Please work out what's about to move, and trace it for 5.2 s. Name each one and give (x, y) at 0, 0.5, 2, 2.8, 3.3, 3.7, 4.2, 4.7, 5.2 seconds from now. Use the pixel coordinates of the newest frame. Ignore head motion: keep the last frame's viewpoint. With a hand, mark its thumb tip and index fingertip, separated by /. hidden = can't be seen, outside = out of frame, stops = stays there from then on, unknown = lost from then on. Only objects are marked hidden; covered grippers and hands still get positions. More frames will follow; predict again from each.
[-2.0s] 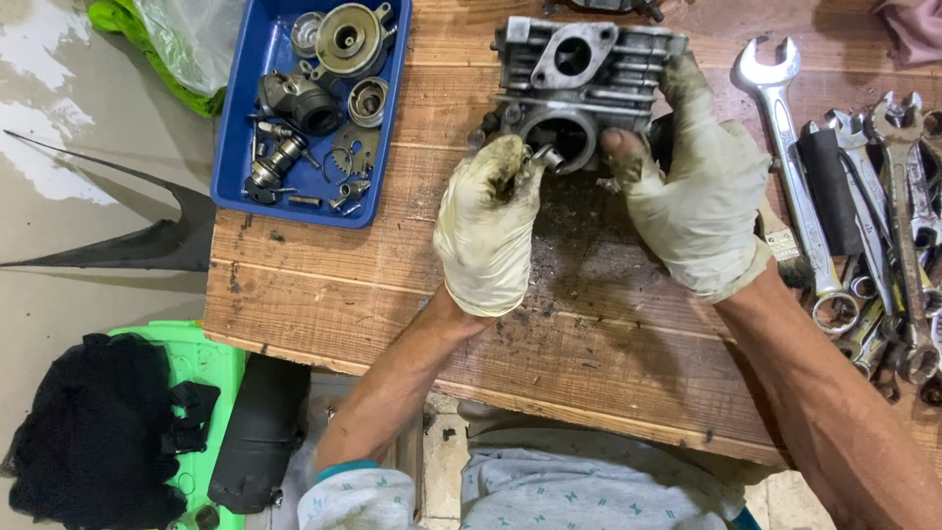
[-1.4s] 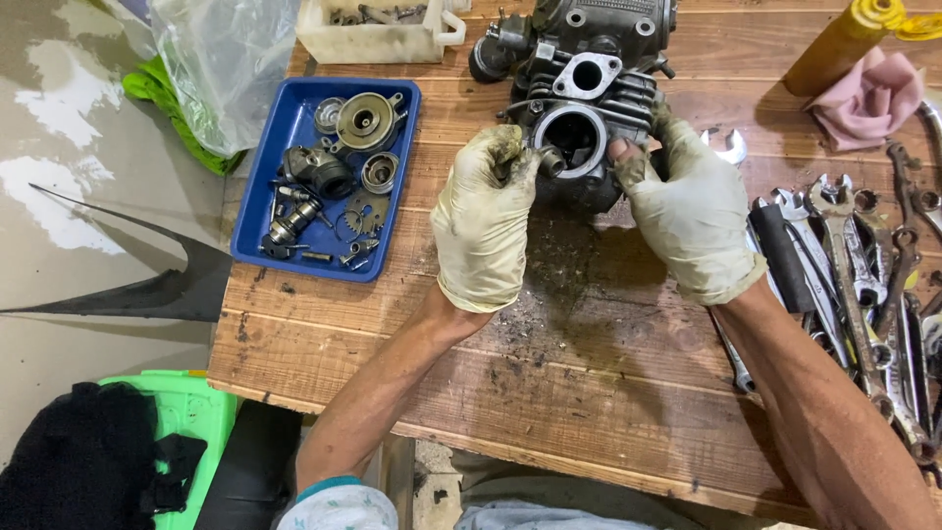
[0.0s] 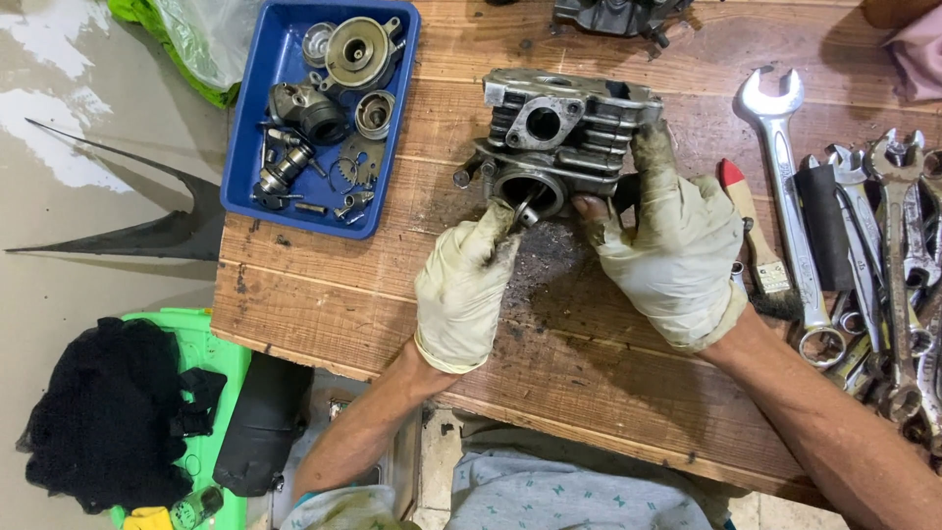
small metal rocker arm: (527, 211) (528, 200) hidden (536, 175) (528, 192) (530, 189) (534, 178) stops
left hand: (505, 234)/(497, 205) (503, 213)/(512, 195) (536, 186)/(517, 163) (530, 177)/(516, 171) (527, 204)/(518, 200) (528, 202)/(518, 224) (529, 179)/(528, 214) (532, 179)/(530, 214) (532, 174)/(531, 207)
right hand: (582, 193)/(656, 105) (591, 202)/(656, 107) (572, 271)/(577, 221) (545, 272)/(549, 235) (548, 276)/(553, 236) (551, 276)/(552, 238) (549, 288)/(550, 245) (548, 296)/(549, 252) (549, 300)/(549, 254)

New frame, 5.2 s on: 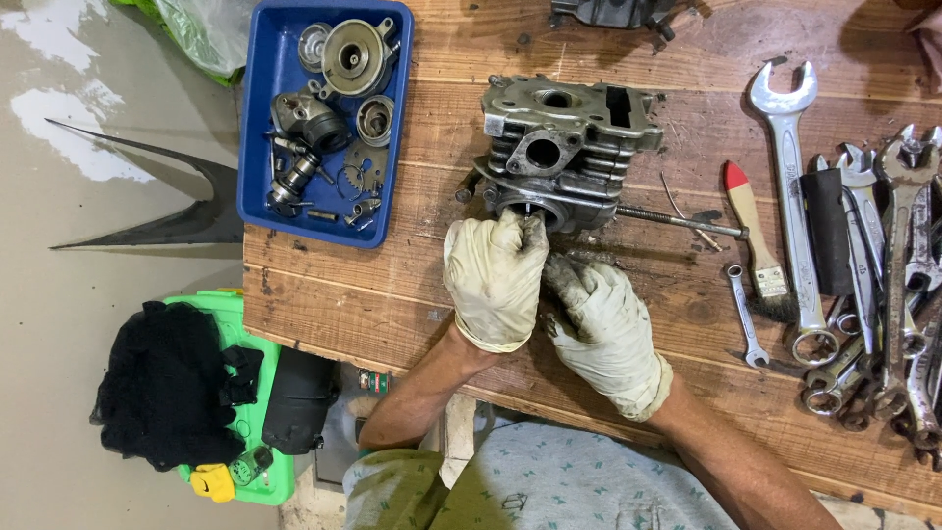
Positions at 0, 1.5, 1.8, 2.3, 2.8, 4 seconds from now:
finned metal cylinder head: (565, 150) (540, 154) (541, 150) (531, 153) (496, 165) (506, 167)
long steel bolt: (681, 221) (681, 221) (681, 221) (680, 201) (634, 213) (629, 210)
left hand: (523, 211)/(523, 244) (505, 216)/(513, 251) (512, 215)/(518, 256) (516, 228)/(518, 269) (478, 235)/(484, 268) (493, 233)/(480, 233)
right hand: (549, 308)/(547, 268) (614, 302)/(637, 260) (589, 246)/(607, 210) (572, 199)/(575, 225) (538, 223)/(547, 223) (540, 276)/(557, 234)

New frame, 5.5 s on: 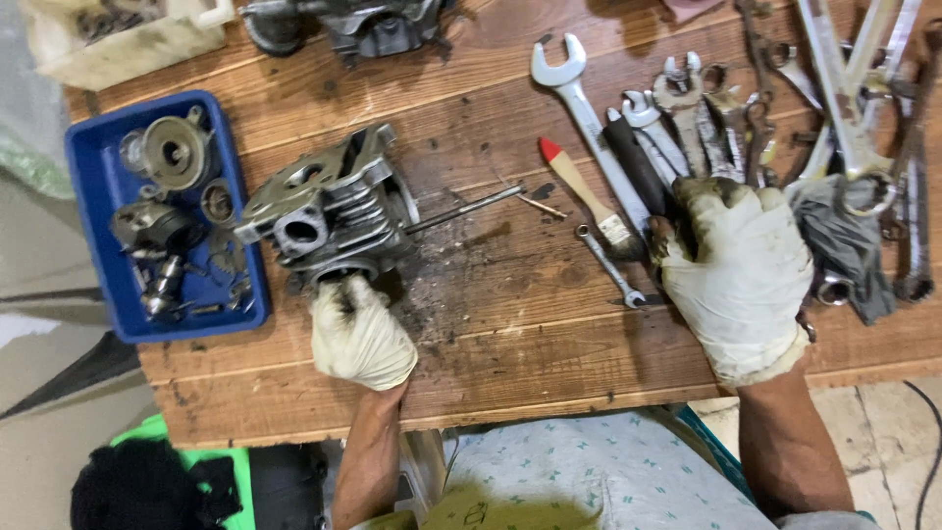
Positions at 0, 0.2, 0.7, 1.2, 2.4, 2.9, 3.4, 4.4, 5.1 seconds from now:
finned metal cylinder head: (327, 209) (333, 209) (320, 223) (314, 224) (315, 223) (316, 222) (314, 221) (322, 219) (327, 218)
dark tubular socket wrench: (636, 166) (636, 166) (634, 172) (636, 157) (528, 194) (537, 195) (539, 196) (541, 202) (544, 203)
left hand: (344, 276)/(336, 286) (348, 276)/(337, 286) (339, 287)/(323, 292) (334, 288)/(318, 293) (337, 287)/(322, 292) (335, 288)/(323, 293) (334, 289)/(319, 293) stops
right hand: (659, 224)/(691, 192) (652, 216)/(679, 192) (646, 210)/(681, 194) (659, 183)/(653, 186) (528, 230)/(536, 200) (532, 234)/(537, 203) (531, 238)/(536, 213) (532, 243)/(537, 218) (536, 247)/(539, 217)

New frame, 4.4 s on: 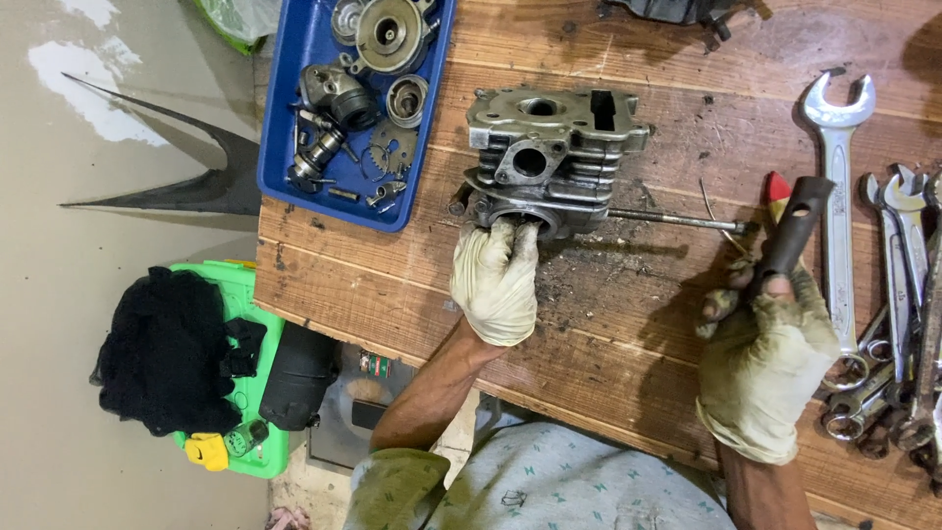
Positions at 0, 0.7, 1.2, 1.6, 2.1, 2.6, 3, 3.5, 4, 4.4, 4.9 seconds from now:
dark tubular socket wrench: (787, 238) (791, 241) (783, 196) (808, 212) (755, 255) (781, 261) (750, 260) (775, 272) (777, 279) (761, 271) (766, 280)
right hand: (763, 277)/(764, 252) (768, 283)/(766, 252) (762, 239)/(781, 213) (777, 255)/(793, 221) (749, 297)/(747, 269) (749, 300)/(749, 267) (741, 304)/(743, 278) (744, 307)/(730, 288) (737, 308)/(740, 271) (725, 306)/(715, 282) (750, 320)/(761, 306)

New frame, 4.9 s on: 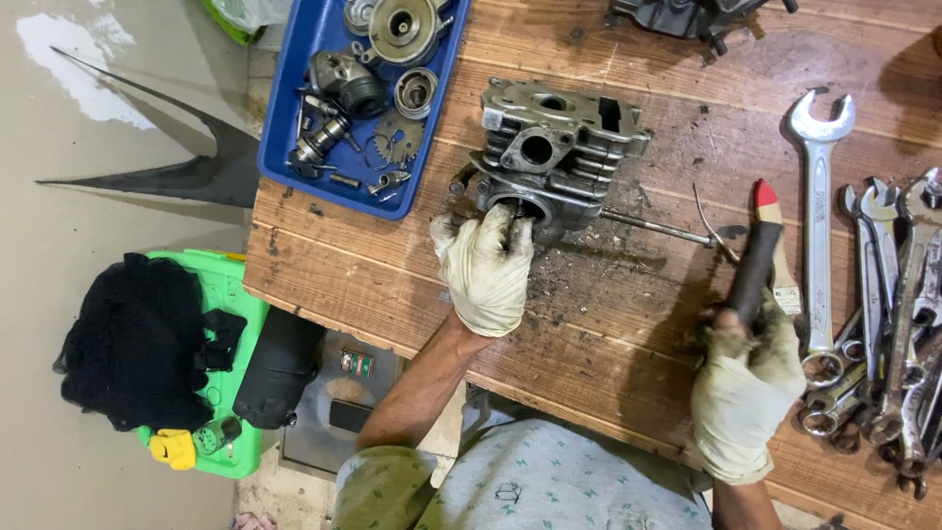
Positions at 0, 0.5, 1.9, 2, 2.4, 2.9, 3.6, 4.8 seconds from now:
finned metal cylinder head: (558, 150) (553, 150) (552, 146) (539, 146) (513, 148) (509, 150) (512, 150) (556, 152)
long steel bolt: (659, 228) (659, 228) (659, 228) (650, 226) (601, 232) (587, 242) (587, 243) (638, 250)
dark tubular socket wrench: (751, 275) (785, 279) (751, 271) (761, 274) (737, 272) (733, 311) (743, 311) (708, 288)
left hand: (518, 216)/(503, 210) (522, 217)/(505, 200) (514, 198)/(508, 197) (499, 201)/(497, 197) (472, 210)/(465, 190) (466, 210)/(458, 187) (470, 203)/(457, 182) (506, 207)/(499, 193)
right hand: (735, 313)/(745, 301) (747, 300)/(751, 286) (724, 307)/(724, 292) (730, 309)/(731, 285) (700, 326)/(723, 293) (701, 335)/(696, 311) (682, 347)/(700, 318) (676, 329)/(681, 319)

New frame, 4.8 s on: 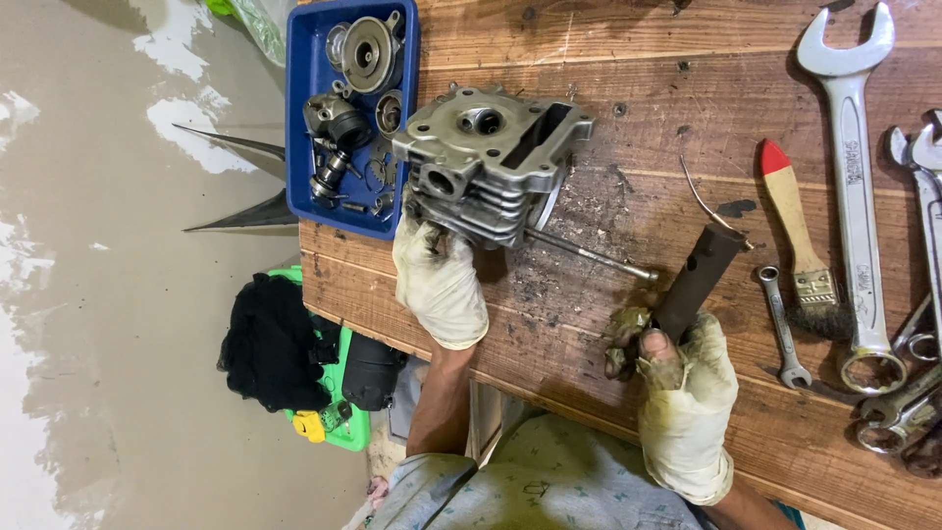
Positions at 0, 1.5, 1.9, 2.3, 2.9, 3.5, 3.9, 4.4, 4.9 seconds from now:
finned metal cylinder head: (489, 162) (492, 160) (512, 158) (494, 166) (491, 177) stops
long steel bolt: (590, 253) (602, 253) (602, 253) (587, 252) (570, 255) (560, 265) (564, 260) (558, 259) (566, 265)
dark tubular socket wrench: (696, 284) (702, 281) (680, 277) (691, 289) (709, 299) (663, 307) (722, 310) (637, 305) (720, 374)
left hand: (448, 226)/(431, 217) (494, 219)/(386, 138) (574, 218)/(467, 125) (535, 202)/(427, 137) (513, 214)/(406, 156) (501, 226)/(401, 156) stops
right hand: (655, 335)/(667, 320) (659, 329)/(665, 317) (653, 331)/(660, 315) (657, 342)/(667, 317) (675, 364)/(685, 325) (683, 347)/(652, 324) (682, 370)/(684, 331) (634, 371)/(631, 355) (715, 376)/(675, 355)

